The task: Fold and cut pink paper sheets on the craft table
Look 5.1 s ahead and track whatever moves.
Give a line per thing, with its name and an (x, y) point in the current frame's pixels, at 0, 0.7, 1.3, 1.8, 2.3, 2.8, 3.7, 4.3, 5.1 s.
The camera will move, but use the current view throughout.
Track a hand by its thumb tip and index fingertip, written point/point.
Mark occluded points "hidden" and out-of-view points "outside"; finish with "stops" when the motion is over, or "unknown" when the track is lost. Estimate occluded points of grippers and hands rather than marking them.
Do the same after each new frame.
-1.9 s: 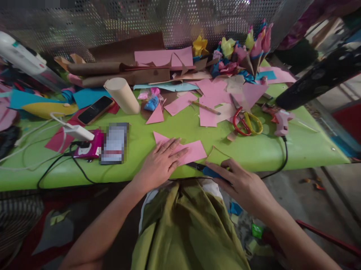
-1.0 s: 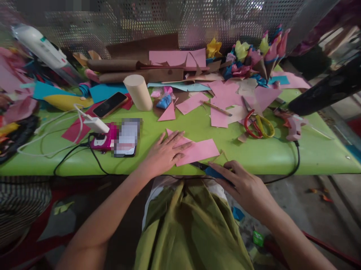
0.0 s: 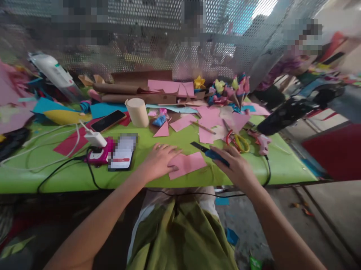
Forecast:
pink square paper sheet: (174, 157) (181, 144) (176, 131) (190, 129) (193, 129) (187, 132) (186, 161) (183, 155) (182, 156)
blue utility knife: (212, 154) (213, 133) stops
pink paper offcut strip: (189, 164) (187, 143) (233, 186) (220, 201) hidden hidden hidden hidden hidden
left hand: (178, 167)/(182, 151) (185, 146)/(179, 143) (170, 129)/(171, 132) (186, 127)/(185, 133) (190, 144)/(188, 122) (181, 134)/(177, 129) (179, 199)/(184, 168) (172, 161)/(176, 161) (170, 159)/(168, 153)
right hand: (216, 160)/(210, 148) (195, 132)/(195, 134) (242, 171)/(243, 176) (200, 125)/(200, 128) (197, 122)/(205, 130) (205, 132)/(195, 128) (207, 163)/(196, 163) (200, 159)/(199, 163) (199, 157)/(190, 153)

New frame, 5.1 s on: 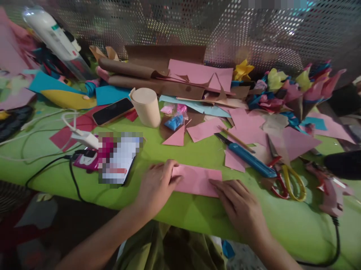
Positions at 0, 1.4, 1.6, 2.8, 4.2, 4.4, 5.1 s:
left hand: (178, 177)/(177, 170) (172, 179)/(177, 175) (172, 178)/(177, 174) (174, 175)/(179, 168) (187, 213)/(196, 187) (178, 211)/(190, 188) (167, 209)/(179, 187)
right hand: (219, 190)/(208, 180) (220, 193)/(212, 182) (220, 191)/(211, 180) (219, 187)/(211, 180) (212, 221)/(207, 196) (212, 221)/(207, 196) (209, 220)/(207, 195)

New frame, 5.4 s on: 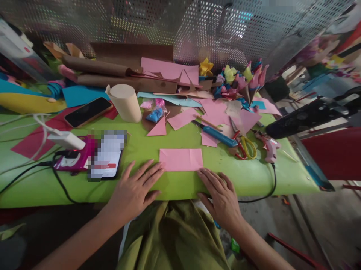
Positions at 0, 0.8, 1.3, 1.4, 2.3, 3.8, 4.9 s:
pink square paper sheet: (181, 160) (180, 157) (185, 166) (187, 170) (187, 167) (186, 160) (186, 160)
left hand: (161, 189)/(169, 169) (171, 164)/(172, 150) (183, 198)/(185, 175) (176, 199)/(185, 171) (168, 180)/(180, 176) (166, 159)/(168, 152) (174, 164)/(180, 161)
right hand: (201, 191)/(197, 171) (214, 184)/(208, 174) (201, 173)/(187, 169) (206, 175)/(194, 175) (205, 179)/(195, 175) (202, 161)/(195, 157) (202, 161)/(195, 158)

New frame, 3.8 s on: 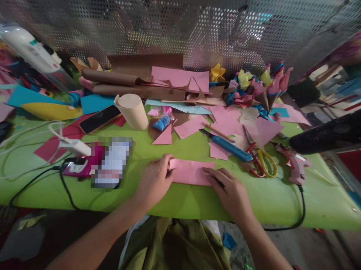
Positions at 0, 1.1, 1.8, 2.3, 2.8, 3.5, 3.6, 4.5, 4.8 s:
pink square paper sheet: (192, 173) (192, 172) (191, 172) (191, 171) (191, 173) (193, 173) (193, 175) (198, 128) (181, 126)
left hand: (170, 170)/(173, 162) (178, 177)/(185, 174) (185, 205)/(192, 180) (177, 202)/(187, 181) (162, 202)/(173, 182) (182, 207)/(191, 185) (185, 204)/(192, 183) unknown
right hand: (209, 175)/(202, 170) (209, 176)/(202, 170) (202, 193)/(194, 178) (208, 207)/(202, 188) (208, 206)/(201, 187) (219, 203)/(214, 187) (223, 198)/(218, 183) (228, 133)/(222, 132) (194, 143)/(190, 143)

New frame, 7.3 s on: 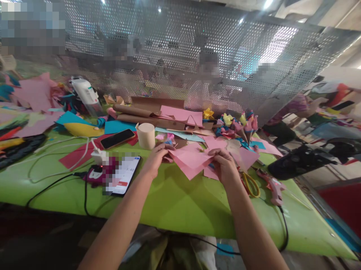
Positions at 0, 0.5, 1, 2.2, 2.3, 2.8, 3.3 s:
pink square paper sheet: (191, 160) (192, 171) (189, 160) (194, 163) (193, 163) (192, 165) (196, 169)
left hand: (169, 152)/(173, 150) (190, 162)/(191, 160) (186, 157)/(185, 158) (190, 161)/(187, 166) (189, 160)/(187, 165) (190, 162)/(187, 168) (191, 163)/(190, 168)
right hand: (212, 157)/(212, 155) (210, 162)/(207, 164) (203, 156)/(198, 147) (210, 149)/(204, 152) (198, 158)/(197, 158) (196, 160)/(197, 159) (201, 156)/(206, 155)

